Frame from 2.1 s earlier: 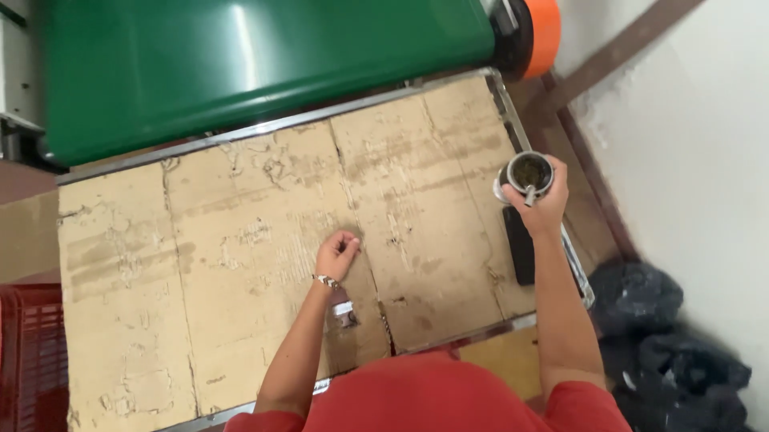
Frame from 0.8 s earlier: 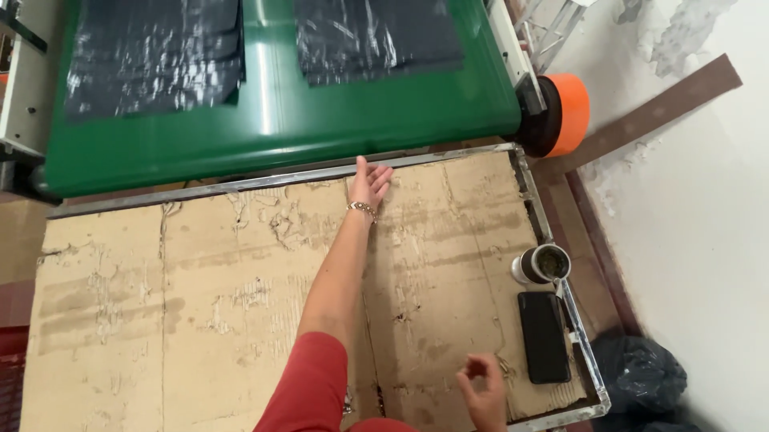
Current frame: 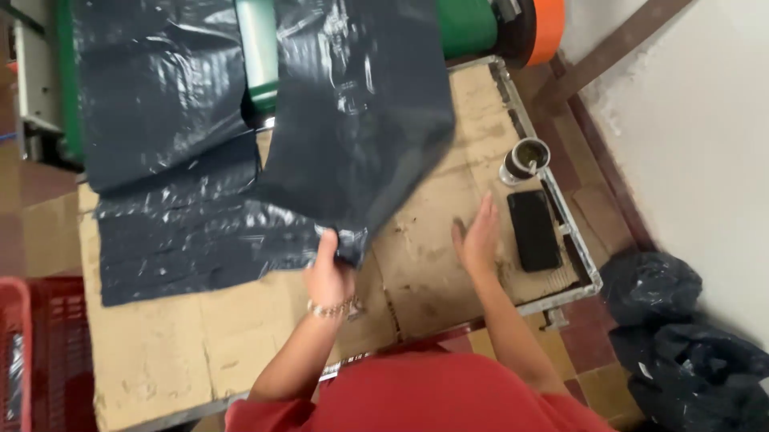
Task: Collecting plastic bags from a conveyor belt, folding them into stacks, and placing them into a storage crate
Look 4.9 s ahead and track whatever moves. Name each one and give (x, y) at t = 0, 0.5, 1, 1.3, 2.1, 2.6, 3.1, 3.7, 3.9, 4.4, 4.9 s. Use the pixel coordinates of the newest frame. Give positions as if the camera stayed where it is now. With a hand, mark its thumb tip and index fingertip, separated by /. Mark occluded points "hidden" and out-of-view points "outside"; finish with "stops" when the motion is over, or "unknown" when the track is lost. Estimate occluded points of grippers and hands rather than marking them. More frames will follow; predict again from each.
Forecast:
stack of black plastic bags: (358, 120) (372, 266) (394, 200) (393, 210) (397, 227) (403, 266) (401, 262) (397, 269) (426, 277) (448, 267) (455, 257)
left hand: (331, 234)/(329, 232) (277, 262)/(263, 252) (319, 306)/(313, 313) (306, 328)/(304, 331) (306, 190)/(348, 195) (334, 240)/(309, 233) (375, 267)/(359, 234) (384, 349)/(369, 343) (368, 255)/(382, 265) (386, 257)/(377, 249) (231, 296)/(214, 264)
right hand: (455, 225)/(488, 196) (486, 305)/(479, 285) (469, 233)/(485, 217) (475, 245)/(488, 234) (431, 165)/(437, 160) (449, 304)/(448, 280) (404, 260)/(406, 228) (394, 352)/(385, 330) (446, 331)/(445, 324) (497, 311)/(504, 304) (282, 204)/(294, 201)

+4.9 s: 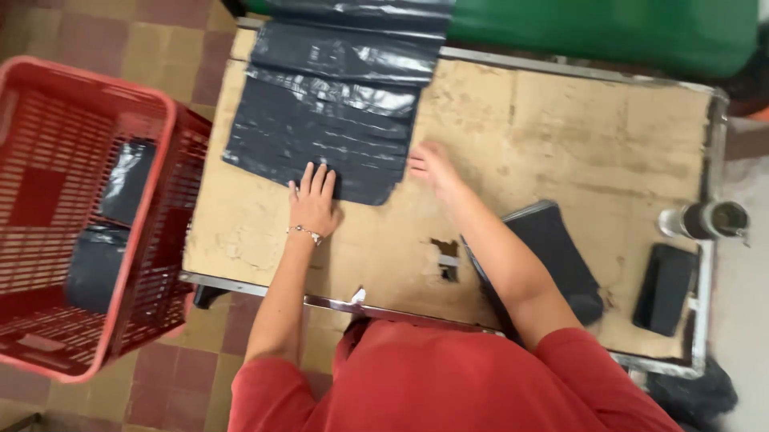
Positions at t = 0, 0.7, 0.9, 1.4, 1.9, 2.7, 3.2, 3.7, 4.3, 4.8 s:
stack of black plastic bags: (336, 90) (317, 83) (321, 101) (321, 171) (316, 184) (221, 270) (309, 149) (360, 118) (352, 109) (345, 175)
left hand: (336, 208)/(335, 172) (320, 181)/(317, 173) (314, 150)/(323, 124) (318, 250)/(329, 224) (311, 269)/(315, 266) (96, 380)/(121, 358) (113, 56)/(203, 63) (286, 114)/(273, 99) (266, 72)/(304, 92) (295, 126)/(274, 106)
right hand: (416, 143)/(422, 144) (376, 137)/(400, 136) (376, 166)/(394, 159) (392, 250)/(405, 237) (403, 235)/(410, 231) (409, 363)/(395, 330) (447, 149)/(445, 137) (429, 58)/(455, 53) (417, 77)/(434, 56) (421, 179)/(411, 178)

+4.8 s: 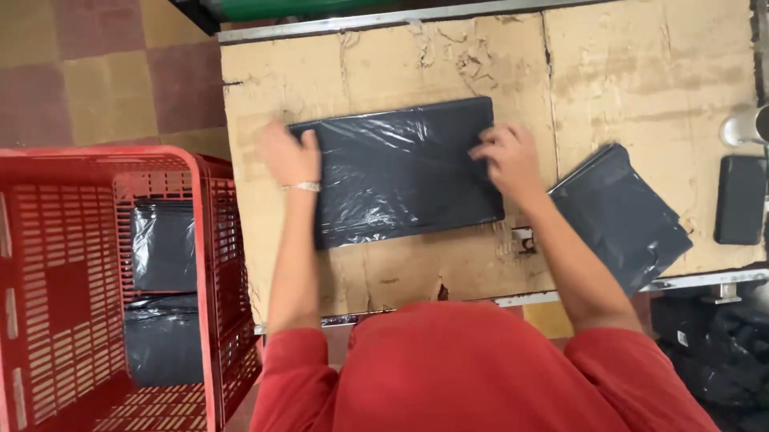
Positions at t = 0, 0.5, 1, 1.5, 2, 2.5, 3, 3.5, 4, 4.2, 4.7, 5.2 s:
stack of black plastic bags: (400, 172) (385, 181) (406, 236) (409, 206) (511, 243) (619, 223) (617, 216) (641, 243) (145, 318) (95, 365) (171, 362) (171, 362)
left hand: (318, 132)/(288, 116) (339, 241)/(321, 204) (372, 211)/(380, 227) (356, 211)/(342, 218) (477, 263)/(457, 254) (586, 194)/(561, 188) (611, 194)/(579, 149) (624, 234)/(621, 210) outside outside outside outside/(230, 369)
right hand: (478, 151)/(468, 153) (447, 168)/(460, 133) (433, 284)/(422, 279) (447, 230)/(444, 230) (495, 256)/(501, 226) (641, 254)/(674, 241) (571, 278)/(578, 247) (659, 225)/(681, 172) (179, 275)/(162, 244) (96, 329)/(79, 318) (146, 351)/(142, 339) (481, 313)/(411, 276)

